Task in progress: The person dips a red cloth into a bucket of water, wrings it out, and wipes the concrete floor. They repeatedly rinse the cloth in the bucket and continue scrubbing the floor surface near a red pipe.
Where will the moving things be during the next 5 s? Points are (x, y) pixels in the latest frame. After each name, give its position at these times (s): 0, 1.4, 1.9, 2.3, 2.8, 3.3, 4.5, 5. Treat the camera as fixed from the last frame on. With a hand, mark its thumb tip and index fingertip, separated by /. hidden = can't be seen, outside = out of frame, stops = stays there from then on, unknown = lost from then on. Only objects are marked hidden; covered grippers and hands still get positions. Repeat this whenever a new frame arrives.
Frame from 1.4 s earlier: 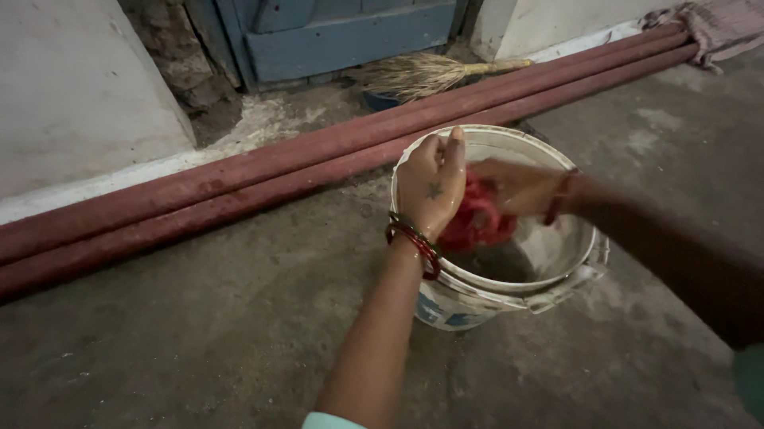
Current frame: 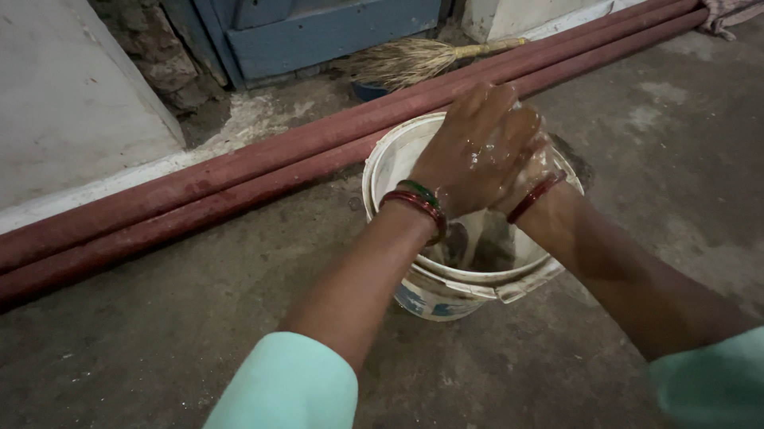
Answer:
red cloth: hidden (477, 261) (460, 240) (474, 165) (469, 132) (498, 176) hidden (445, 244)
left hand: (532, 154)/(529, 117) (413, 168)/(412, 164) (422, 147)/(413, 162) (412, 107)/(449, 120) (483, 113)/(451, 87) (517, 226)/(515, 148) (421, 178)/(417, 174) (422, 175)/(416, 177)
right hand: (446, 153)/(454, 113) (434, 255)/(422, 235) (454, 255)/(433, 229) (480, 174)/(462, 120) (523, 85)/(464, 101) (490, 108)/(461, 119) (431, 219)/(431, 210) (420, 215)/(419, 206)

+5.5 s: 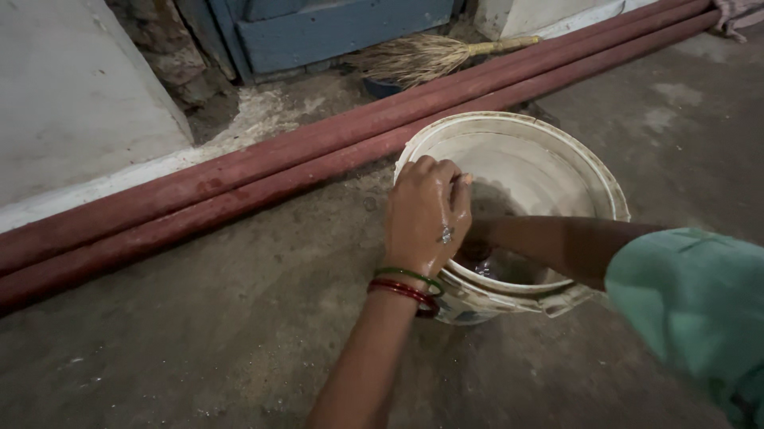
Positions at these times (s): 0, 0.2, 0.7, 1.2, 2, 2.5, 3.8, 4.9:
red cloth: (486, 247) (497, 248) (539, 150) (557, 130) (567, 149) (531, 174) hidden (514, 155)
left hand: (467, 178)/(456, 183) (468, 167)/(454, 182) (487, 96)/(539, 104) (583, 126)/(563, 68) (587, 202)/(592, 160) (569, 161)/(566, 147) (484, 161)/(455, 200) (486, 110)/(496, 105)
right hand: (452, 256)/(444, 242) (479, 235)/(467, 218) (565, 94)/(515, 107) (578, 66)/(515, 91) (489, 179)/(487, 138) (469, 198)/(467, 159) (451, 252)/(442, 235) (548, 122)/(519, 92)

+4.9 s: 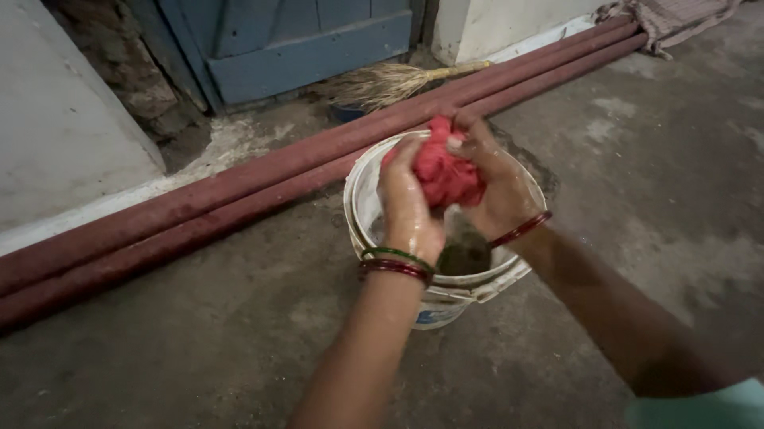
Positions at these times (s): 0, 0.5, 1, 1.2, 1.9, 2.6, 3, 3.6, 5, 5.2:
red cloth: (442, 170) (489, 165) (483, 153) (481, 149) hidden hidden (445, 261) (427, 167) (436, 182) (433, 215)
left hand: (413, 133)/(426, 127) (523, 184)/(500, 115) (505, 160)/(499, 136) (492, 148)/(489, 128) (402, 185)/(387, 198) (394, 186)/(382, 207) (394, 178)/(383, 197) (391, 132)/(421, 125) (448, 128)/(441, 133) (418, 170)/(402, 197)
right hand: (459, 142)/(440, 116) (517, 79)/(435, 106) (429, 163)/(428, 135) (423, 165)/(425, 135) (432, 234)/(427, 226) (434, 264)/(428, 252) (430, 258)/(419, 238) (442, 145)/(421, 103) (409, 165)/(403, 157) (414, 190)/(405, 180)

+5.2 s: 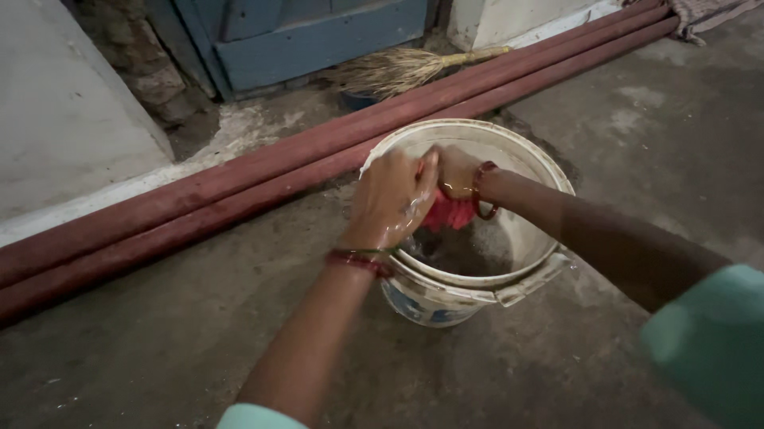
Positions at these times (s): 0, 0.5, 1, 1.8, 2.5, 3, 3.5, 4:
red cloth: (445, 210) hidden hidden (451, 153) (454, 148) (453, 112) (447, 197) hidden
left hand: (435, 163)/(416, 191) (418, 167)/(409, 173) (419, 165)/(409, 177) (389, 103)/(396, 114) (549, 203)/(510, 106) (493, 140)/(479, 108) (429, 131)/(419, 138) (407, 177)/(403, 164)
right hand: (426, 183)/(416, 172) (428, 255)/(428, 250) (432, 249)/(430, 244) (467, 134)/(443, 123) (503, 119)/(463, 122) (479, 120)/(447, 115) (435, 177)/(431, 153) (433, 219)/(436, 218)

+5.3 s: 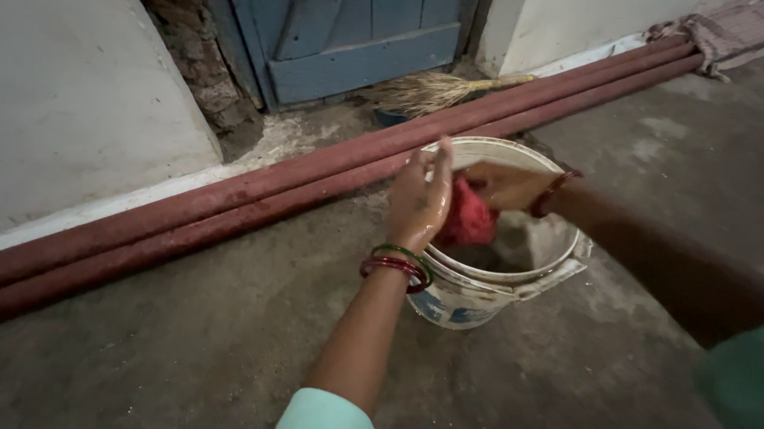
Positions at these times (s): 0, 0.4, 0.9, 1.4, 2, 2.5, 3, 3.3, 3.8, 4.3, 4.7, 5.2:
red cloth: (467, 214) (477, 179) (454, 162) (451, 190) (443, 237) (445, 180) (268, 199) (268, 261) (196, 279) (371, 235) (205, 268) (322, 238)
left hand: (449, 146)/(442, 163) (449, 131)/(480, 147) (440, 124)/(439, 134) (389, 167)/(377, 173) (395, 182)/(388, 182) (313, 241)/(301, 226) (214, 309)/(199, 289) (189, 330)/(173, 309) (177, 334)/(162, 310) (179, 338)/(163, 313) (177, 332)/(160, 314) (180, 340)/(157, 320)
right hand: (461, 205)/(448, 196) (470, 148)/(465, 147) (456, 133)/(452, 118) (453, 159)/(472, 162) (423, 266)/(424, 260) (445, 164)/(445, 154) (239, 164)/(244, 133) (284, 233)/(289, 225) (189, 310)/(182, 267) (352, 239)/(354, 220) (213, 298)/(194, 273) (314, 258)/(321, 240)

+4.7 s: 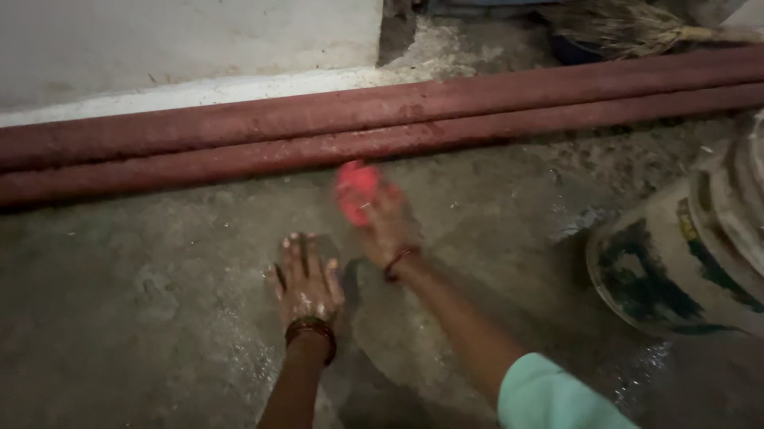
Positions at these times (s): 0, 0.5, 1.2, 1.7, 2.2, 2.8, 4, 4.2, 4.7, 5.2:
red cloth: (359, 193) (502, 192) (325, 236) (398, 212) (399, 227) (458, 162) (311, 182) (292, 210) (397, 257) (388, 236)
left hand: (329, 260)/(307, 234) (334, 271)/(306, 240) (311, 265)/(280, 233) (322, 265)/(296, 245) (316, 264)/(298, 244) (322, 269)/(298, 244) (312, 261)/(284, 233) (288, 259)/(240, 243) (305, 261)/(273, 242) (298, 257)/(276, 245)
right hand: (362, 229)/(347, 196) (489, 213)/(497, 193) (341, 248)/(342, 221) (399, 237)/(407, 194) (420, 215)/(414, 220) (437, 172)/(453, 152) (321, 207)/(310, 183) (309, 240)/(287, 230) (426, 275)/(414, 263) (425, 206)/(432, 185)

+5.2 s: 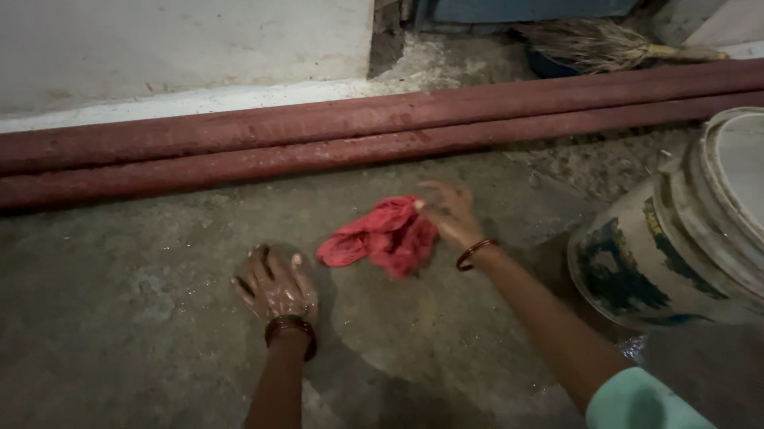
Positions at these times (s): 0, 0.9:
red cloth: (382, 237) (347, 241)
right hand: (417, 209)/(423, 188) (376, 262)/(368, 239)

